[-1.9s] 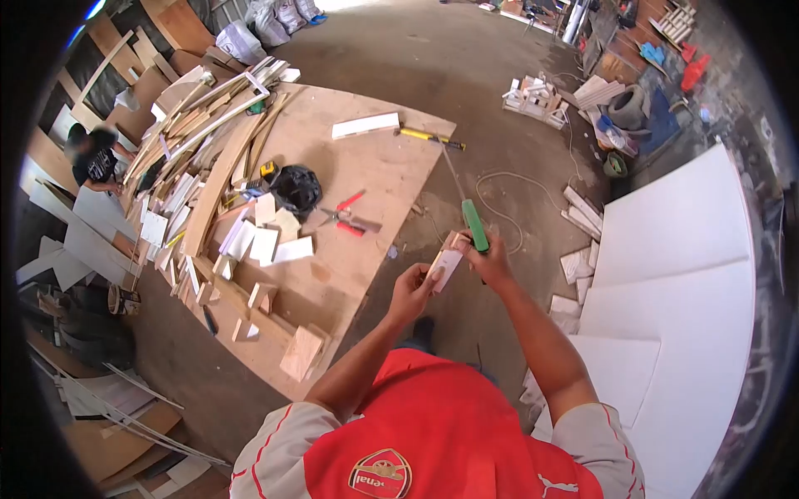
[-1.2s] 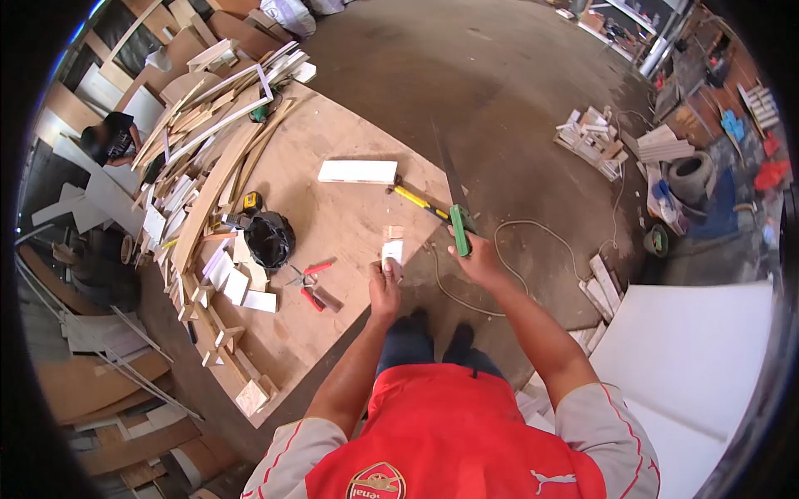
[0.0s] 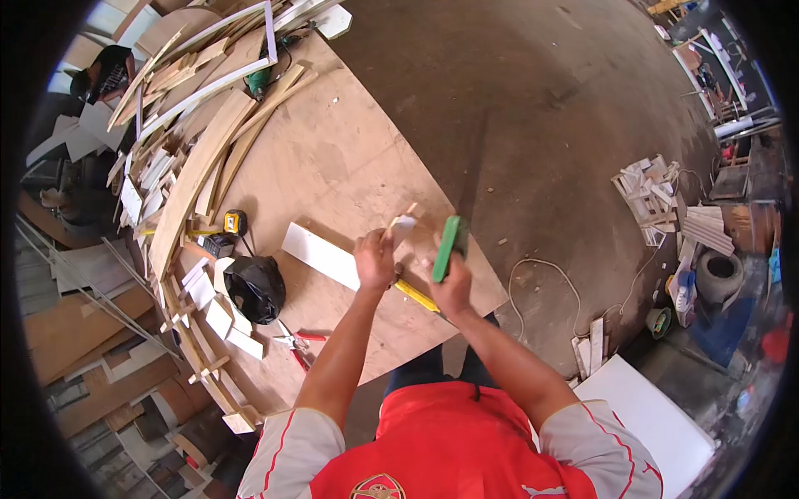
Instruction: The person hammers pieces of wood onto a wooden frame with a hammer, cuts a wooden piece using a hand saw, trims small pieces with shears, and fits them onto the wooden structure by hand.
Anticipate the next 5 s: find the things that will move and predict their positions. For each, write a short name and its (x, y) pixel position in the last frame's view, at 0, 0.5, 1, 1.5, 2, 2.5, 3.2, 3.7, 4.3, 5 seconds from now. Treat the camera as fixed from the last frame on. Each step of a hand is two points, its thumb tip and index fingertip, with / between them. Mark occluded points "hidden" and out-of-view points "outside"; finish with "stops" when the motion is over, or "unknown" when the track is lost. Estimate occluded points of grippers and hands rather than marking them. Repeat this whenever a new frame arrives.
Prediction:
hand saw with green handle: (454, 225) (477, 166) (469, 149) (465, 145) (466, 143) (466, 146) (490, 170) (473, 168) (473, 158) (487, 200)
small white-faced wood block: (401, 225) (446, 200) (446, 191) (449, 181) (449, 179) (450, 179) (461, 190) (450, 188) stops
left hand: (391, 233)/(387, 234) (439, 210)/(430, 204) (414, 192)/(404, 189) (413, 175)/(396, 174) (410, 172)/(395, 173) (412, 167)/(398, 173) (450, 181)/(448, 183) (419, 174)/(400, 170) stops
right hand: (425, 261)/(438, 238) (457, 192)/(465, 179) (456, 176)/(459, 165) (455, 172)/(458, 161) (454, 170)/(458, 157) (456, 172)/(459, 162) (476, 191)/(480, 187) (459, 183)/(462, 182) (462, 180)/(466, 179) (502, 238)/(506, 230)

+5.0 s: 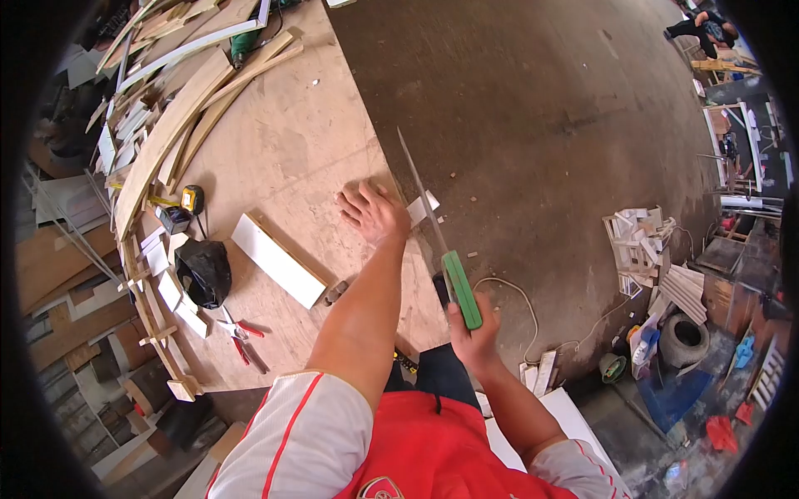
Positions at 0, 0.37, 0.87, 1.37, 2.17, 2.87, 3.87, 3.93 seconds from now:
hand saw with green handle: (448, 256) (444, 272) (430, 275) (422, 277) (431, 271) (432, 277) (428, 239) (426, 232)
right hand: (452, 304)/(460, 296) (446, 327)/(455, 325) (423, 330)/(434, 329) (410, 330)/(422, 328) (420, 324)/(430, 323) (424, 326)/(431, 328) (420, 288)/(427, 291) (420, 285)/(427, 288)

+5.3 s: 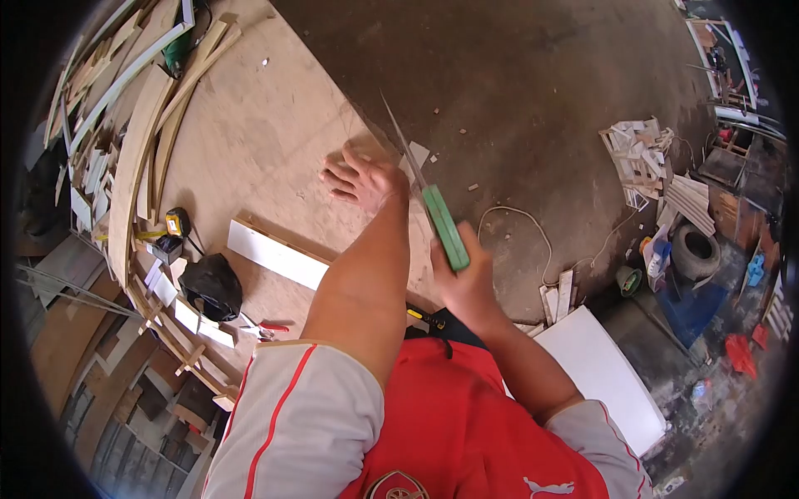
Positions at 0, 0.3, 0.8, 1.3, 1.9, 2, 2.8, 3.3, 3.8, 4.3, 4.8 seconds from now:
hand saw with green handle: (428, 190) (420, 172) (441, 210) (429, 178) (426, 170) (440, 207) (437, 202) (423, 171) (425, 179) (453, 219) (442, 205)
right hand: (438, 249)/(446, 251) (425, 226)/(433, 223) (446, 260)/(458, 259) (435, 236)/(444, 234) (433, 238)/(441, 230) (440, 261)/(452, 255) (439, 252)/(450, 238) (428, 230)/(430, 209) (431, 236)/(436, 221) (453, 262)/(462, 254) (450, 254)/(456, 235)

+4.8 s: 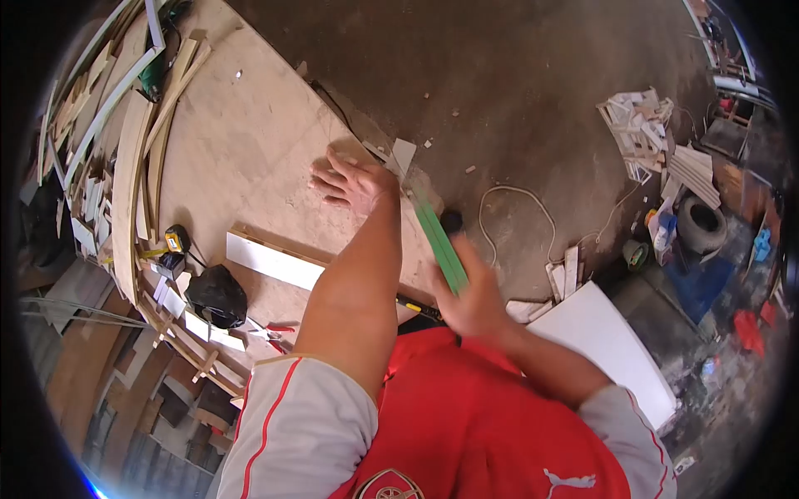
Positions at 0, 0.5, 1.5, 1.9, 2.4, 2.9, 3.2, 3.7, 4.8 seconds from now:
hand saw with green handle: (422, 208) (402, 186) (435, 227) (428, 207) (440, 230) (405, 179) (405, 177) (419, 198) (436, 223)
right hand: (434, 258)/(438, 238) (411, 245)/(413, 218) (445, 281)/(454, 263) (439, 258)/(441, 236) (443, 273)/(448, 246) (421, 237)/(420, 212) (416, 235)/(417, 207) (434, 254)/(437, 236) (439, 264)/(442, 232)

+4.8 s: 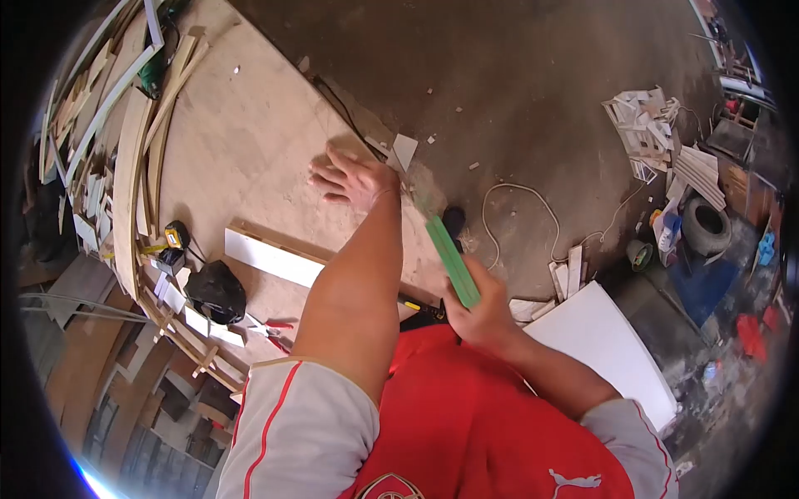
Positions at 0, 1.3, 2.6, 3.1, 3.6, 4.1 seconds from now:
hand saw with green handle: (433, 221) (429, 218) (392, 138) (408, 148) (393, 138) (396, 139)
small white-faced wood block: (402, 152) (402, 152) (403, 186) (385, 196) (385, 179) (385, 170)
left hand: (353, 158)/(324, 144) (353, 154)/(326, 146) (398, 179)/(390, 169) (376, 208)/(366, 195) (371, 191)/(371, 183) (351, 152)/(327, 145)
right hand: (436, 264)/(439, 231) (441, 272)/(442, 250) (408, 172)/(406, 158) (414, 199)/(416, 183) (405, 183)/(408, 171) (397, 169)/(405, 157)

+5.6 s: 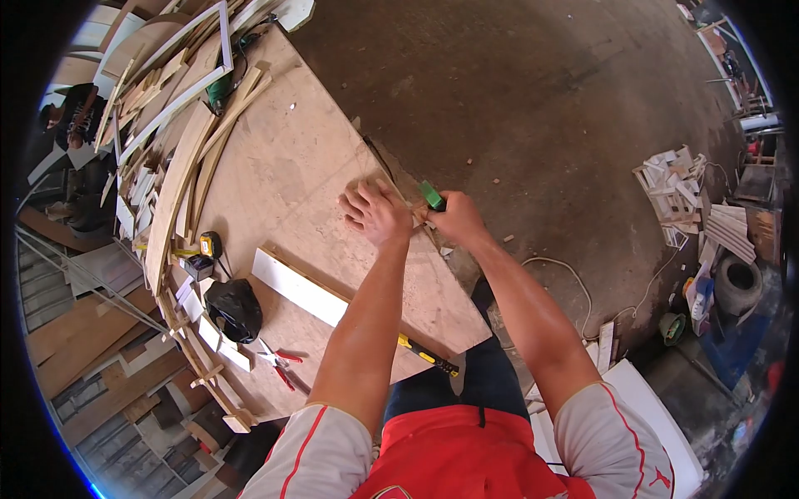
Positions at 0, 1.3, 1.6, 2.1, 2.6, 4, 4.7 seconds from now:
hand saw with green handle: (427, 190) (451, 285) (444, 271) (442, 256) (444, 260) (442, 247) (428, 225)
right hand: (425, 213)/(435, 206) (459, 343)/(466, 328) (452, 336)/(460, 317) (453, 316)/(459, 300) (447, 317)/(454, 302) (453, 301)/(457, 289) (439, 281)/(443, 266)

